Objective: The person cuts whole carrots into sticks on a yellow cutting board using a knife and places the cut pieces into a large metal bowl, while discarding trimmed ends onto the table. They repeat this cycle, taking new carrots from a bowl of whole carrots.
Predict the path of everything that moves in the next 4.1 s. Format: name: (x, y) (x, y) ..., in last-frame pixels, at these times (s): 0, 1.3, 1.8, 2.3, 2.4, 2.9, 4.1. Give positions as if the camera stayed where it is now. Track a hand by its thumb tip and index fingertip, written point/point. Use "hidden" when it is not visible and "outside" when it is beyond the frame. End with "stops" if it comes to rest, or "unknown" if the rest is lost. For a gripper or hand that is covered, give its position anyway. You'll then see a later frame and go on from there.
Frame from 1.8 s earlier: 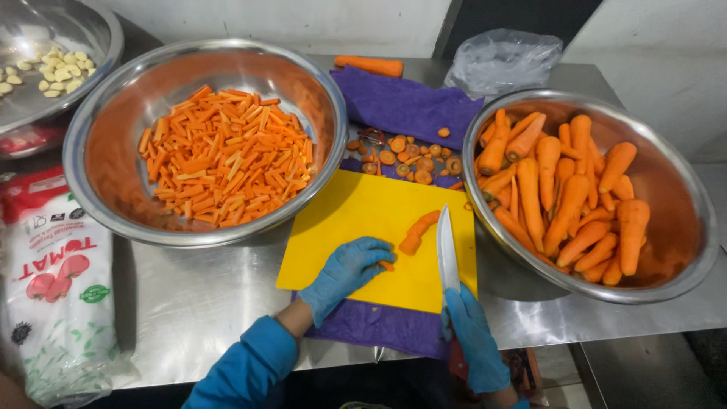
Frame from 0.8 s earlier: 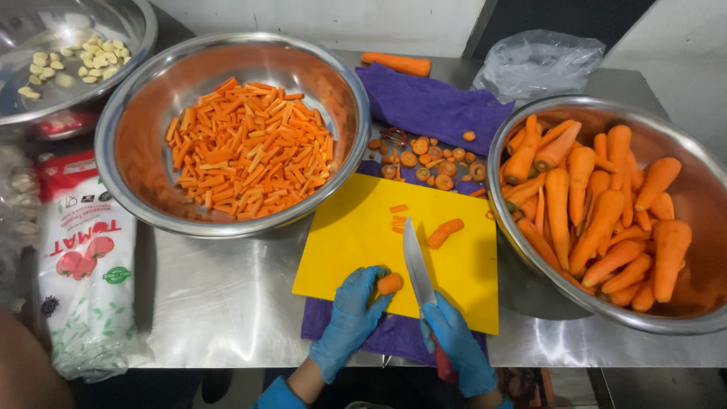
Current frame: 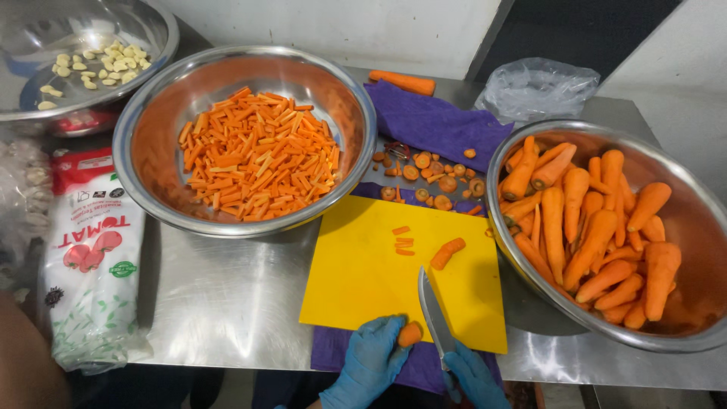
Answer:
kitchen knife with red handle: (441, 335) (397, 301) (419, 311) (403, 306) (401, 304) (400, 309) (396, 317)
thick carrot chunk: (410, 334) (387, 300) (387, 299) (385, 296) (384, 297) (385, 300) (380, 307)
left hand: (408, 343)/(402, 316) (369, 291)/(383, 258) (386, 311)/(393, 285) (373, 303)/(372, 276) (372, 304)/(375, 277) (378, 317)/(378, 284) (378, 317)/(368, 285)
right hand: (445, 352)/(442, 349) (405, 330)/(411, 313) (423, 334)/(431, 316) (429, 320)/(430, 318) (429, 317)/(428, 314) (417, 322)/(419, 319) (401, 346)/(408, 323)

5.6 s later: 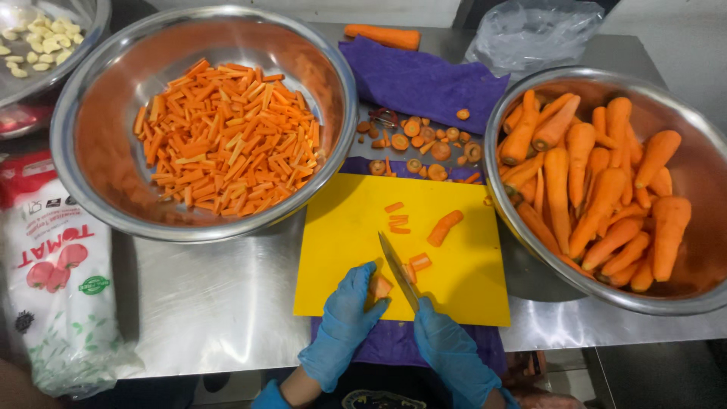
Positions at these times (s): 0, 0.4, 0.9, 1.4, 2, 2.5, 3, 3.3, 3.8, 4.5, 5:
kitchen knife with red handle: (411, 298) (399, 295) (404, 305) (399, 304) (399, 305) (393, 298) (394, 309) (384, 311) (405, 296) (386, 293) (408, 280)
left hand: (387, 300)/(372, 265) (382, 301)/(363, 270) (382, 300)/(363, 269) (381, 302)/(360, 269) (377, 303)/(355, 270) (378, 302)/(358, 269) (379, 265)/(372, 238) (427, 257)/(427, 245) (385, 292)/(368, 275) (347, 293)/(355, 253) (432, 246)/(433, 222)
right hand: (416, 323)/(421, 301) (410, 322)/(415, 298) (412, 325)/(415, 309) (410, 331)/(414, 309) (409, 332)/(414, 314) (405, 325)/(408, 310) (402, 327)/(406, 318) (390, 331)/(394, 315) (407, 320)/(414, 298) (401, 315)/(404, 301) (410, 304)/(415, 287)

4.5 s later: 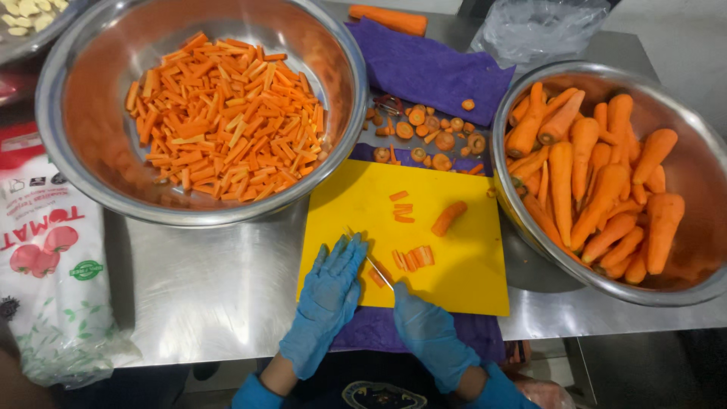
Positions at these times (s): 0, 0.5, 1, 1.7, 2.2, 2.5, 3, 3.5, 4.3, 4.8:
kitchen knife with red handle: (386, 282) (409, 270) (417, 264) (396, 274) (392, 275) (403, 277) (420, 285) (416, 288) (411, 289) (405, 285)
medium carrot chunk: (443, 224) (443, 222) (407, 255) (383, 269) (385, 269) (391, 271) (405, 282) stops
left hand: (352, 281)/(361, 241) (439, 237)/(440, 212) (416, 263)/(411, 239) (373, 269)/(359, 245) (361, 270)/(372, 237) (391, 282)/(396, 254) (408, 297)/(398, 258) (404, 293)/(385, 255) stops
right hand: (401, 304)/(403, 290) (411, 293)/(416, 277) (423, 279)/(429, 266) (404, 295)/(410, 291) (400, 295)/(406, 288) (410, 289)/(414, 283) (424, 303)/(432, 286) (427, 312)/(431, 296) (429, 321)/(429, 298) (418, 313)/(422, 297)

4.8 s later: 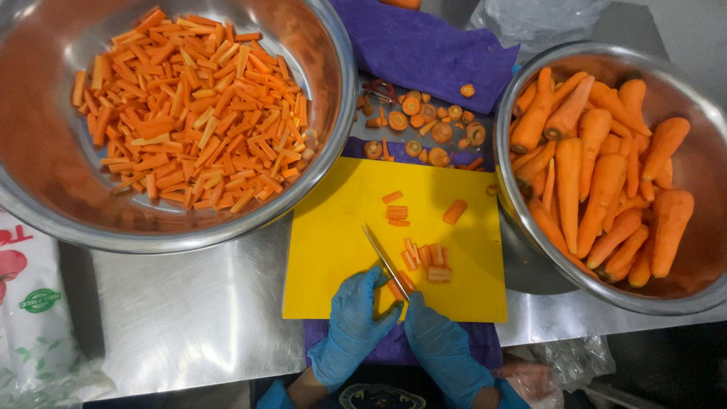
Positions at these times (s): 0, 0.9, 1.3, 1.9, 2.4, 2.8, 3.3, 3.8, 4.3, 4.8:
kitchen knife with red handle: (400, 286) (416, 291) (408, 284) (403, 312) (412, 281) (407, 291) (394, 286) (398, 292) stops
medium carrot chunk: (396, 290) (408, 283) (410, 283) hidden hidden hidden hidden hidden hidden hidden
left hand: (399, 304)/(378, 267) (405, 297)/(391, 249) (408, 298)/(391, 251) (429, 288)/(437, 256) (403, 274)/(405, 256) (382, 300)/(380, 272) (361, 275)/(386, 246) stops
right hand: (415, 315)/(419, 298) (426, 322)/(432, 299) (419, 307)/(422, 297) (407, 327)/(410, 302) (417, 304)/(427, 284) (417, 317)/(422, 295) (406, 316)/(410, 293) (402, 319)/(410, 300) (402, 322)/(411, 303) (408, 322)/(415, 298)

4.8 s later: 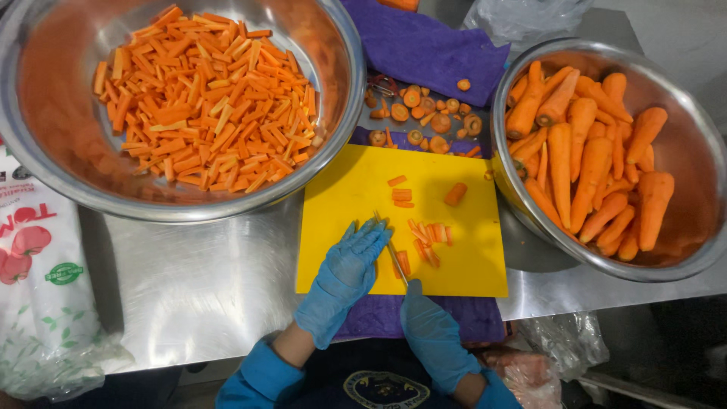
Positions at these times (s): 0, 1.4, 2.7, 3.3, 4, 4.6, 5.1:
kitchen knife with red handle: (403, 276) (404, 281) (398, 266) (413, 261) (405, 269) (398, 272) (406, 281)
narrow carrot chunk: (456, 194) (466, 178) (399, 263) (391, 280) (392, 264) stops
left hand: (369, 256)/(390, 230) (470, 192)/(469, 172) (382, 268)/(390, 230) (398, 302)/(396, 259) (394, 283)/(383, 263) (394, 279)/(380, 263) (392, 281)/(378, 260)
right hand: (411, 303)/(417, 281) (419, 310)/(416, 286) (406, 286)/(412, 278) (419, 279)/(425, 263) (412, 292)/(418, 271) (407, 302)/(414, 283) (418, 308)/(425, 289)

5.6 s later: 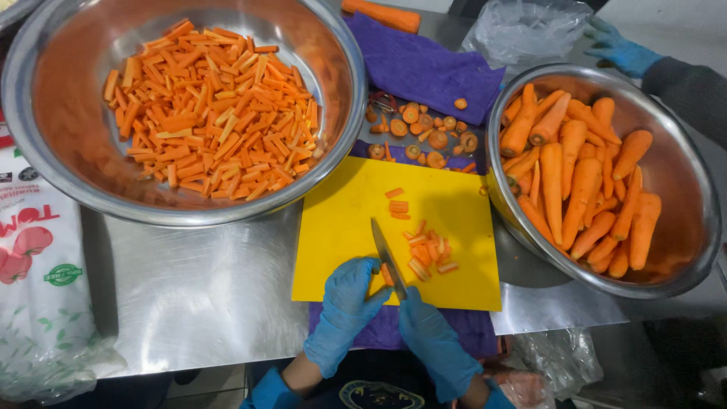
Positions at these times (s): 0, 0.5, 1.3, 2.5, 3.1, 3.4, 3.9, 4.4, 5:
kitchen knife with red handle: (398, 284) (391, 304) (404, 284) (388, 289) (465, 281) (470, 284) (468, 282) (470, 279) (474, 277)
handful of carrot sticks: (429, 251) (429, 251) (429, 251) (429, 251) (424, 246) (443, 249) (438, 223) (270, 101) hidden
left hand: (392, 289)/(378, 265) (418, 274)/(421, 264) (387, 301)/(378, 261) (379, 296)/(353, 253) (415, 284)/(440, 212) (447, 268)/(458, 239) (447, 233)/(447, 217) (348, 132)/(321, 50) (429, 256)/(431, 245)
right hand: (406, 305)/(411, 291) (396, 324)/(400, 303) (409, 308)/(417, 286) (396, 313)/(402, 300) (458, 297)/(453, 300) (467, 294)/(458, 293) (463, 288)/(455, 284) (464, 285)/(454, 277) (465, 277)/(465, 261)

